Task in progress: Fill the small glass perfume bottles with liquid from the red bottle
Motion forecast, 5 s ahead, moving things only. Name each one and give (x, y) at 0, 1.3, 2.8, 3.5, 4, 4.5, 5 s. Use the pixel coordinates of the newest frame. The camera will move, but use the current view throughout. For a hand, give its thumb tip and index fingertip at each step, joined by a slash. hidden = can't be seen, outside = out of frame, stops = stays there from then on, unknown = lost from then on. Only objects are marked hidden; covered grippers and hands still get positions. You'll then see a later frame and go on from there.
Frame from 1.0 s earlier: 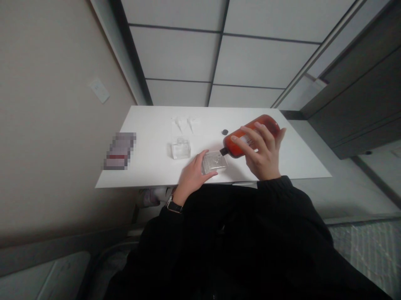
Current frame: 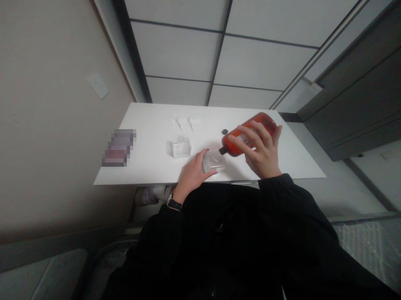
large red bottle: (249, 135) (238, 136) (233, 129) (234, 130) (243, 141) (244, 156) (238, 156)
left hand: (216, 171)/(209, 150) (216, 171)/(210, 150) (215, 170)/(209, 149) (216, 171)/(209, 150) (216, 171)/(209, 150) (216, 174)/(207, 147) (212, 165)/(222, 132)
right hand: (246, 144)/(227, 137) (239, 146)/(214, 142) (228, 150)/(205, 151) (228, 150)/(204, 151) (243, 150)/(222, 139) (232, 160)/(253, 145) (229, 161)/(243, 145)

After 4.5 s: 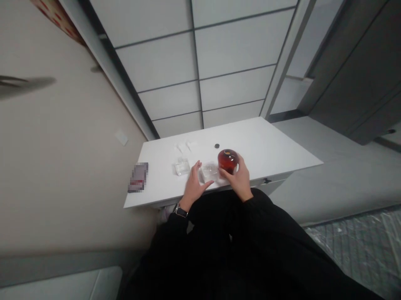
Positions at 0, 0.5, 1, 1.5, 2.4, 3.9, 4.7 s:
large red bottle: (228, 163) (225, 164) (223, 164) (216, 159) (212, 154) stops
black bottle cap: (217, 146) (217, 146) (217, 146) (217, 146) hidden (212, 139) (214, 139)
square glass perfume bottle: (209, 172) (206, 168) (197, 161) (194, 162) (198, 163) stops
left hand: (213, 181)/(200, 162) (208, 176)/(208, 148) (198, 167)/(196, 146) (193, 169)/(189, 146) (170, 148)/(168, 144) (173, 150)/(176, 150) (214, 142)/(214, 140)
right hand: (219, 167)/(233, 152) (219, 169)/(229, 154) (216, 173)/(226, 159) (210, 169)/(217, 158) (219, 148)/(218, 140) (208, 139)/(206, 141) (206, 147)/(208, 140)

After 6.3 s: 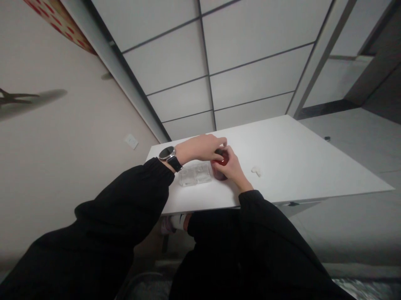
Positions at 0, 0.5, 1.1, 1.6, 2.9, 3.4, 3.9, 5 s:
white spray pump: hidden hidden (184, 152) (176, 157) (183, 169) stops
left hand: (221, 156)/(222, 152) (209, 140)/(211, 135) (187, 149)/(185, 146) (178, 159)/(175, 151) (190, 179)/(186, 168) (189, 180)/(183, 166) stops
right hand: (212, 162)/(218, 153) (212, 162)/(217, 152) (214, 157)/(221, 147) (215, 159)/(223, 148) (191, 187)/(187, 173) (192, 185)/(190, 173) (187, 191)/(182, 181) (182, 179)/(186, 166)

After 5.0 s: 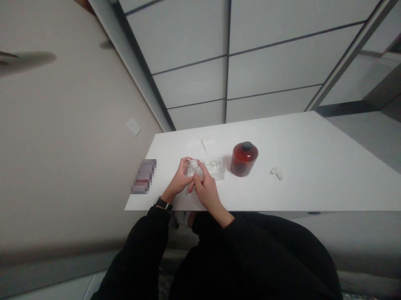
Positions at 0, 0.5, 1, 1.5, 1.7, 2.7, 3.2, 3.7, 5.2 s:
left hand: (199, 177)/(191, 162) (198, 175)/(192, 163) (198, 176)/(192, 163) (197, 175)/(192, 163) (198, 175)/(192, 163) (197, 176)/(192, 163) (195, 181)/(193, 164) (200, 174)/(193, 159) (184, 152)/(185, 148)
right hand: (192, 175)/(196, 160) (191, 169)/(194, 162) (191, 166)/(192, 166) (189, 168)/(191, 163) (191, 166)/(191, 166) (181, 173)/(189, 162) (177, 174)/(190, 165) (196, 165)/(196, 147) (204, 190)/(223, 157)

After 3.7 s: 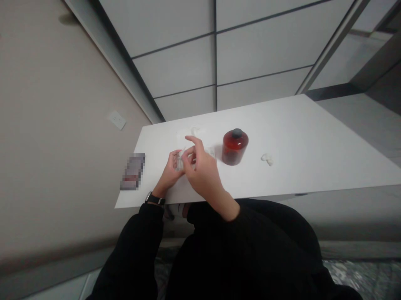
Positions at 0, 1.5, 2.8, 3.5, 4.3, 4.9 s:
square glass perfume bottle: (211, 154) (206, 166) (209, 167) (209, 167) (208, 167) (206, 166)
white spray pump: (194, 131) (194, 131) (204, 151) (207, 158) stops
left hand: (190, 166)/(182, 152) (171, 145)/(173, 140) (206, 158)/(208, 149) (203, 163)/(215, 154) (206, 165)/(216, 142) (198, 175)/(183, 141)
right hand: (183, 157)/(182, 138) (194, 182)/(212, 147) (204, 169)/(207, 152) (203, 167)/(206, 153) (203, 167)/(206, 153) (203, 168)/(207, 157)

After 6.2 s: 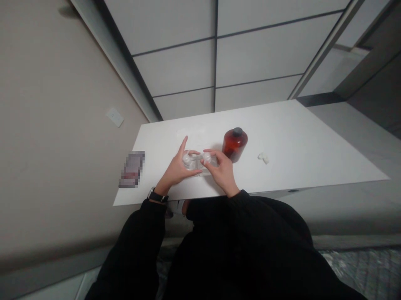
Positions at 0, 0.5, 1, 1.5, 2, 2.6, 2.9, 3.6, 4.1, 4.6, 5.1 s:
large red bottle: (234, 145) (234, 145) (234, 145) (234, 145) (234, 145) (229, 156) stops
black bottle cap: (237, 131) (237, 131) (237, 131) (237, 131) (237, 131) (232, 141) stops
left hand: (204, 172)/(187, 135) (203, 171)/(190, 139) (203, 170)/(195, 151) (202, 170)/(195, 147) (196, 176)/(178, 140) (198, 175)/(182, 147) (192, 174)/(186, 149) (192, 172)/(186, 164) (192, 172)/(184, 158) stops
right hand: (201, 159)/(204, 157) (201, 159)/(201, 156) (203, 165)/(201, 151) (200, 164)/(201, 154) (225, 167)/(225, 162) (222, 165)/(237, 145) (237, 171)/(234, 172) (197, 183)/(194, 166) stops

